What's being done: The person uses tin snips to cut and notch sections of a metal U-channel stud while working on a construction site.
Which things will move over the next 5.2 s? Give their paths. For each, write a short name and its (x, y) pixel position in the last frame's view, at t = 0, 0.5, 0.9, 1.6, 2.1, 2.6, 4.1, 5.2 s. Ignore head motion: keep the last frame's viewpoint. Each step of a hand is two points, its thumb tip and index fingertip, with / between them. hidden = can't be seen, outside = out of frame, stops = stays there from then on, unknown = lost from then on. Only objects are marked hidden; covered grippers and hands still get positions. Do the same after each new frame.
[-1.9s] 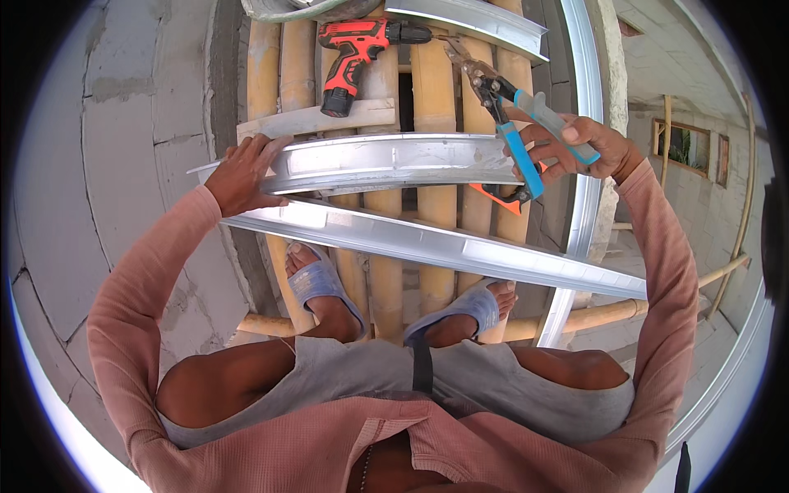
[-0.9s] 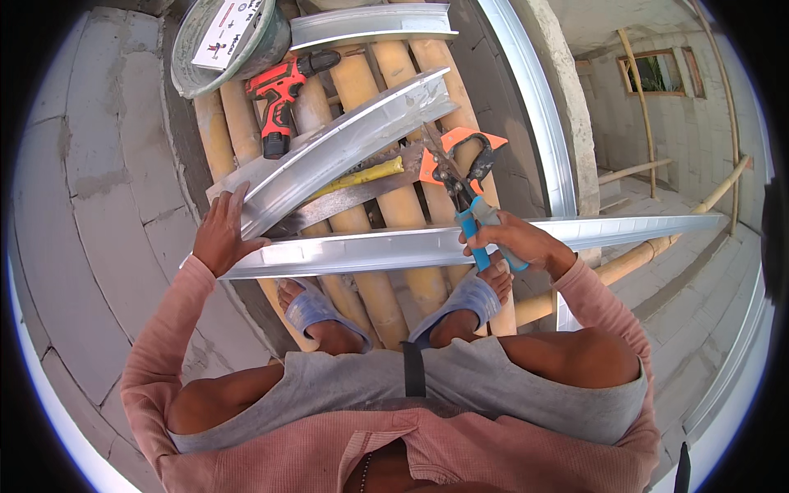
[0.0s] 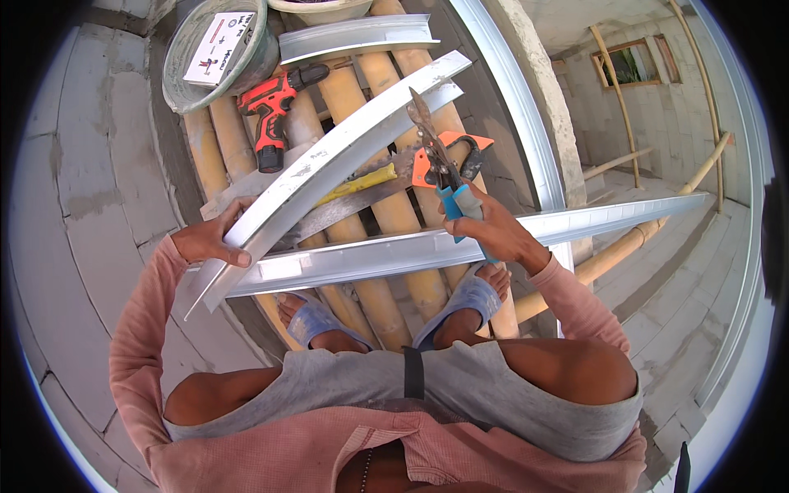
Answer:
blue-handled tin snips: (446, 170) (463, 193) (464, 193) (465, 186) (463, 189) (469, 192) (467, 193) (487, 124)
medium-length metal U-channel stud: (327, 166) (335, 188) (334, 188) (330, 184) (333, 186) (335, 189) (337, 205) (339, 155)
left hand: (252, 265)/(256, 212) (262, 243)/(283, 241) (259, 240)/(278, 234) (262, 237)/(273, 238) (263, 242)/(268, 240) (272, 253)/(274, 238) (274, 287)/(282, 241) (283, 251)/(294, 187)
right hand: (452, 227)/(443, 195) (472, 243)/(463, 217) (471, 241)/(465, 209) (458, 232)/(473, 205) (467, 244)/(483, 208) (478, 248)/(492, 214) (478, 246)/(482, 234) (482, 162)/(496, 176)

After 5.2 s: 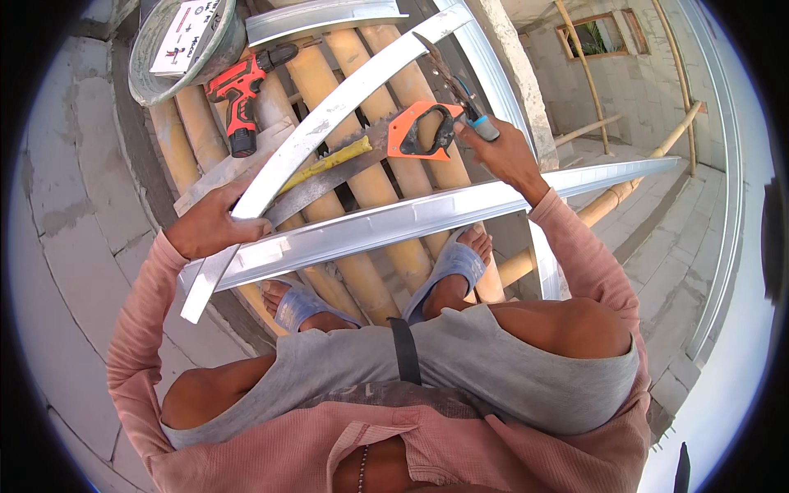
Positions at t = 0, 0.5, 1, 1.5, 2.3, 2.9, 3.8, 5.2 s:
blue-handled tin snips: (460, 92) (475, 78) (454, 131) (426, 137) (419, 140) (425, 142) (428, 134) (451, 99)
medium-length metal U-channel stud: (314, 131) (329, 126) (299, 100) (310, 133) (309, 147) (308, 147) (312, 141) (320, 140)
left hand: (264, 233)/(269, 168) (299, 197)/(305, 127) (272, 191)/(269, 158) (271, 203)/(284, 181) (278, 212)/(280, 186) (279, 213)/(280, 168) (285, 219)/(287, 162) (308, 186)/(316, 127)
right hand: (457, 130)/(471, 143) (486, 110)/(494, 115) (466, 176)/(452, 162) (436, 182)/(431, 156) (427, 179)/(434, 158) (436, 181)/(447, 183) (421, 176)/(440, 149) (468, 144)/(480, 148)

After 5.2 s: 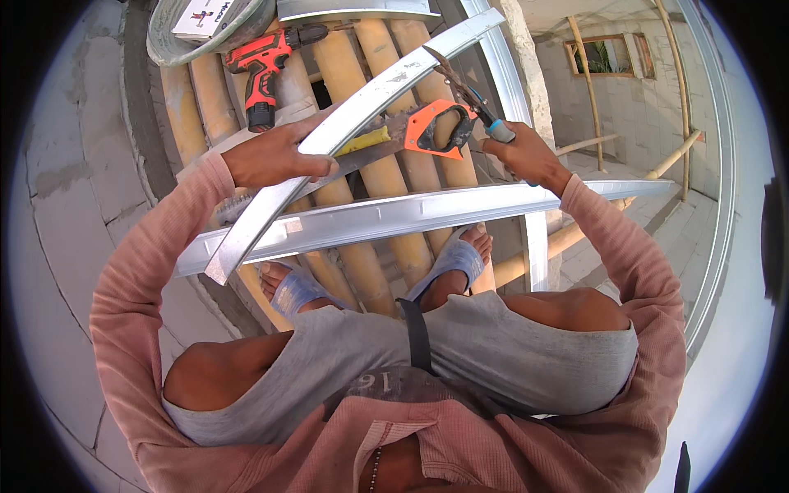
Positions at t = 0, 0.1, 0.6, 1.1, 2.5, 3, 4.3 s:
blue-handled tin snips: (472, 101) (483, 101) (492, 61) (485, 72) (439, 140) (439, 144) (435, 159)
medium-length metal U-channel stud: (345, 123) (351, 114) (360, 100) (350, 95) (342, 123) (340, 133) (350, 132)
left hand: (330, 168)/(340, 110) (335, 170)/(342, 102) (348, 154)/(354, 77) (342, 136)/(340, 93) (348, 132)/(341, 139) (353, 140)/(340, 144) (346, 167)/(346, 126)
right hand: (484, 146)/(494, 150) (484, 137)/(500, 147) (492, 93)/(514, 105) (499, 112)/(490, 113) (445, 189)/(448, 157) (448, 187)/(453, 179) (426, 198)/(446, 163)

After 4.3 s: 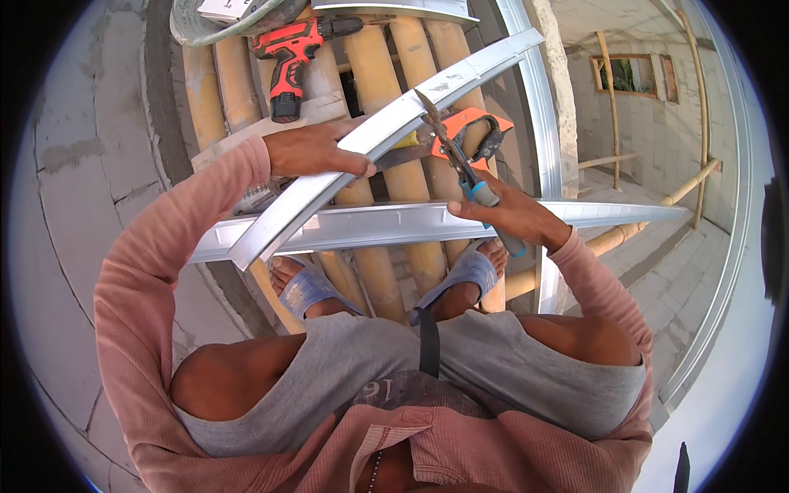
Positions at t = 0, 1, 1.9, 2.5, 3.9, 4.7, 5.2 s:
blue-handled tin snips: (462, 169) (505, 114) (534, 71) (570, 131) (578, 71) (549, 92) (591, 42)
medium-length metal U-channel stud: (378, 133) (399, 102) (430, 81) (480, 34) outside (436, 147) (450, 108)
left hand: (373, 170)/(374, 126) (411, 130)/(415, 72) (444, 114)/(434, 27) (445, 110)/(409, 19) (156, 31)/(219, 38) (250, 288)/(271, 254) (286, 239)/(296, 207)
right hand: (451, 210)/(471, 174) (511, 165)/(522, 164) (536, 109)/(552, 117) (590, 206)/(555, 172) (573, 116)/(586, 72) (580, 93)/(574, 41) (614, 58)/(638, 11)

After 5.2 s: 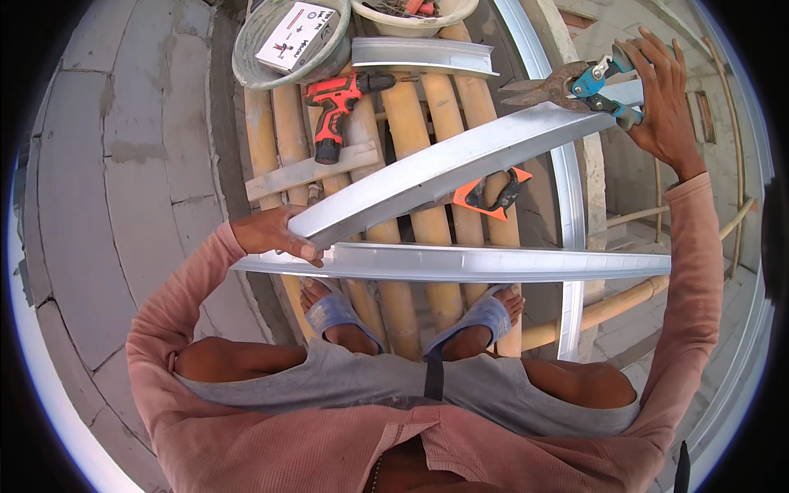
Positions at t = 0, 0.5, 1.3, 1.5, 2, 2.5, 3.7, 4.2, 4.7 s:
blue-handled tin snips: (589, 86) (643, 118) (440, 243) (442, 241) (444, 241) (448, 248) (465, 256) (471, 259) (477, 260)
medium-length metal U-channel stud: (450, 160) (441, 131) (443, 147) (442, 151) (444, 151) (455, 153) (475, 158) (475, 167) (476, 160)
left hand: (314, 257)/(329, 235) (339, 239)/(346, 229) (372, 216)/(378, 224) (374, 219)/(379, 222) (383, 226)/(380, 224) (387, 234)/(383, 223) (407, 259)/(412, 221) (411, 260)/(409, 213) (414, 262)/(419, 227)
right hand: (617, 99)/(625, 42) (619, 174)/(628, 136) (447, 293)/(446, 265) (449, 294)/(454, 256) (450, 294)/(460, 267) (457, 300)/(475, 285) (475, 303)/(485, 288) (480, 297)/(498, 293) (469, 292)/(490, 273)

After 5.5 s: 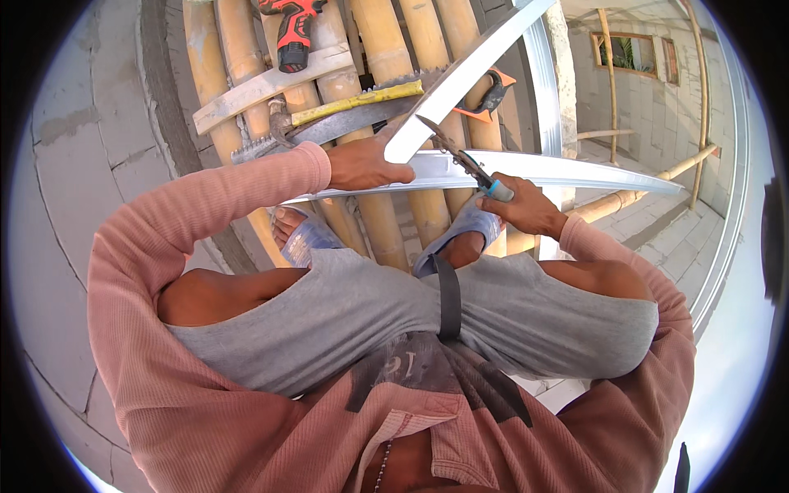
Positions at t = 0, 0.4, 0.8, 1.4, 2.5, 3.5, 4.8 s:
blue-handled tin snips: (469, 164) (475, 159) (486, 169) (516, 164) (487, 121) (483, 124) (500, 140)
medium-length metal U-channel stud: (469, 71) (466, 70) (473, 64) (443, 51) (435, 64) (440, 67) (450, 81)
left hand: (413, 173)/(408, 126) (416, 174)/(395, 119) (416, 167)/(410, 119) (374, 142)/(378, 127) (358, 149)/(363, 139) (350, 168)/(354, 138) (371, 192)/(376, 138)
right hand: (481, 204)/(493, 204) (490, 195)/(499, 189) (496, 215)/(495, 210) (526, 218)/(506, 210) (504, 164)/(486, 144) (495, 163)/(505, 173) (506, 174)/(517, 186)

